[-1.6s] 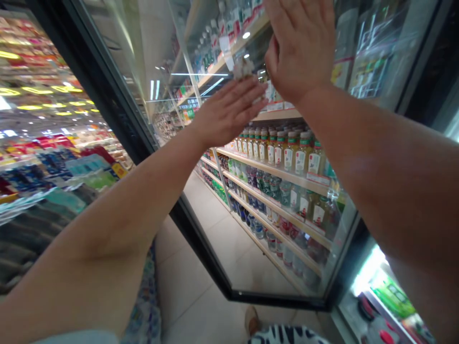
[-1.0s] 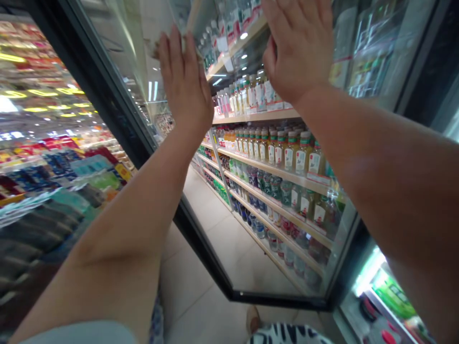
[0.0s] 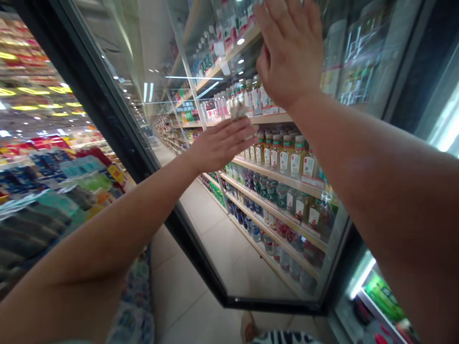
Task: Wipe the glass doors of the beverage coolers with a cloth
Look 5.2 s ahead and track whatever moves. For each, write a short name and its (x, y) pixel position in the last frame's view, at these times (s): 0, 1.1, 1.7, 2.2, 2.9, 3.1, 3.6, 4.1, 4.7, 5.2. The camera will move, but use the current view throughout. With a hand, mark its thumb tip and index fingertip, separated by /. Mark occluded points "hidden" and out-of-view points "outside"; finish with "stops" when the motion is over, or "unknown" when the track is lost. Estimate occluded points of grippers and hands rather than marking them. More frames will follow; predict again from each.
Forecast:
crumpled patterned cloth: (240, 117) (239, 51) (233, 48) (291, 25) (259, 31) (248, 31) (210, 70) (228, 49) (231, 47) (216, 88)
left hand: (234, 138)/(251, 124) (208, 26)/outside (180, 59)/(157, 26) (182, 64)/(162, 30) (183, 66)/(162, 30) (182, 67)/(162, 28) (184, 68)/(164, 29) (181, 64)/(163, 28) (173, 48)/(155, 2) (174, 46)/(154, 1)
right hand: (267, 52)/(255, 6) (253, 82)/(235, 36) (260, 76)/(243, 43) (277, 57)/outside (268, 56)/(259, 27) (258, 64)/(251, 29) (226, 84)/(212, 66) (239, 69)/(226, 50) (240, 77)/(223, 55) (234, 100)/(213, 89)

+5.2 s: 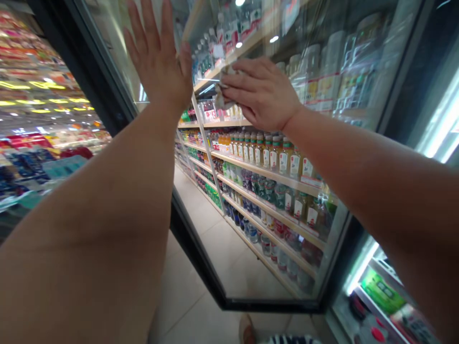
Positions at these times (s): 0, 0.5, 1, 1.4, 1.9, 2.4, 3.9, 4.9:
crumpled patterned cloth: (225, 88) (223, 36) (246, 29) (246, 44) (265, 7) (233, 39) (234, 71) (248, 12)
left hand: (184, 45)/outside (187, 50)/outside (188, 49)/(174, 9) (185, 52)/(171, 11) (177, 56)/(168, 6) (178, 54)/(164, 12) (179, 53)/(166, 3) (177, 57)/(168, 3)
right hand: (243, 100)/(221, 89) (241, 73)/(220, 42) (243, 85)/(232, 41) (246, 83)/(240, 47) (256, 18)/outside (249, 61)/(236, 30) (247, 94)/(222, 72) (259, 55)/(243, 10)

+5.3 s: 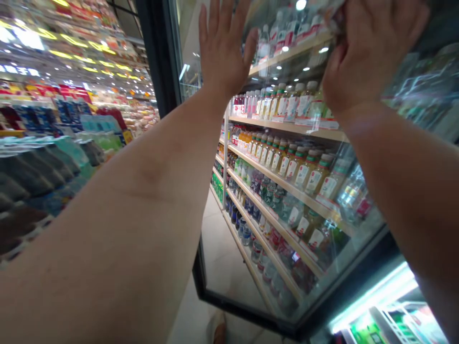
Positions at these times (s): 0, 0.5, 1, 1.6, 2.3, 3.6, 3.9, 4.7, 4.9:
crumpled patterned cloth: (337, 15) (332, 21) (310, 37) (316, 40) (299, 56) (305, 52) (304, 52) (308, 62) (286, 94)
left hand: (238, 43)/outside (244, 38)/outside (245, 38)/outside (243, 39)/outside (246, 38)/outside (266, 69)/(276, 17) (267, 86)/(290, 47) (269, 83)/(273, 32) (267, 84)/(254, 33)
right hand: (327, 53)/(331, 7) (325, 55)/(331, 14) (312, 72)/(308, 33) (319, 70)/(316, 37) (309, 77)/(298, 48) (317, 64)/(310, 40) (315, 72)/(305, 45) (311, 86)/(307, 60) (296, 107)/(282, 95)

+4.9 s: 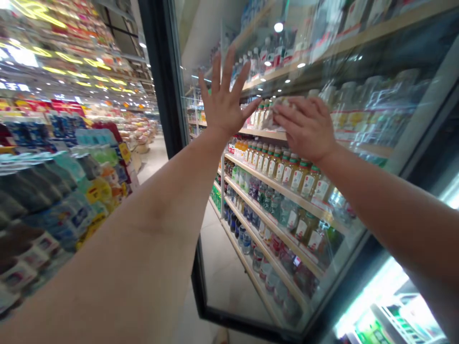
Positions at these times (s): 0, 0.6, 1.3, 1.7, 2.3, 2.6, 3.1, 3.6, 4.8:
crumpled patterned cloth: (277, 112) (303, 91) (269, 138) (274, 135) (281, 124) (262, 150) (263, 147) (265, 118) (216, 130)
left hand: (261, 103)/(248, 64) (258, 119)/(257, 90) (261, 125)/(258, 96) (261, 125)/(256, 97) (249, 121)/(234, 97) (245, 121)/(233, 99) (242, 122)/(237, 98) (266, 156)/(273, 132) (238, 141)/(229, 117)
right hand: (286, 122)/(273, 112) (301, 115)/(293, 98) (281, 148)/(266, 138) (286, 145)/(272, 131) (289, 140)/(278, 126) (273, 158)/(258, 151) (272, 158)/(257, 150) (271, 140)/(268, 104) (293, 138)/(286, 114)

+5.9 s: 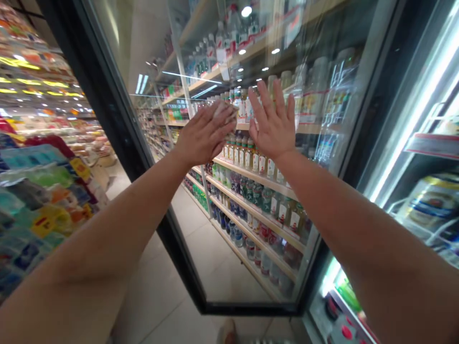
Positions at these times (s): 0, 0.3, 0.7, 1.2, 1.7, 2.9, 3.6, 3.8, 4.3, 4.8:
crumpled patterned cloth: (226, 115) (204, 91) (235, 93) (223, 94) (234, 105) (174, 94) (193, 82) (212, 90) (208, 104) (173, 80)
left hand: (223, 140)/(231, 116) (214, 117)/(214, 81) (235, 120)/(244, 95) (228, 128)/(235, 103) (236, 130)/(245, 108) (192, 116)/(186, 86) (210, 109)/(209, 81) (220, 119)/(224, 92) (208, 132)/(217, 110) (198, 112)/(195, 79)
right hand: (254, 123)/(248, 90) (255, 124)/(249, 91) (258, 121)/(252, 91) (258, 121)/(252, 93) (259, 121)/(251, 93) (260, 96)/(261, 62) stops

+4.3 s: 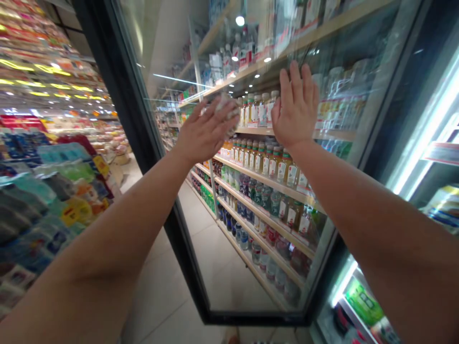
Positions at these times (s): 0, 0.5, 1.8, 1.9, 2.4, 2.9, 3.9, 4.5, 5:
crumpled patterned cloth: (229, 110) (200, 89) (257, 114) (257, 113) (263, 98) (293, 56) (274, 66) (251, 89) hidden
left hand: (227, 135)/(236, 115) (219, 117)/(219, 88) (228, 111)/(219, 80) (230, 113)/(222, 82) (228, 114)/(225, 82) (227, 116)/(226, 84) (220, 110)/(217, 83) (219, 111)/(217, 85) (219, 104)/(212, 89)
right hand: (280, 103)/(282, 71) (279, 104)/(281, 73) (268, 114)/(256, 90) (264, 116)/(254, 101) (268, 120)/(256, 105) (287, 85)/(281, 48) (264, 97)/(265, 64) (260, 112)/(246, 92) unknown

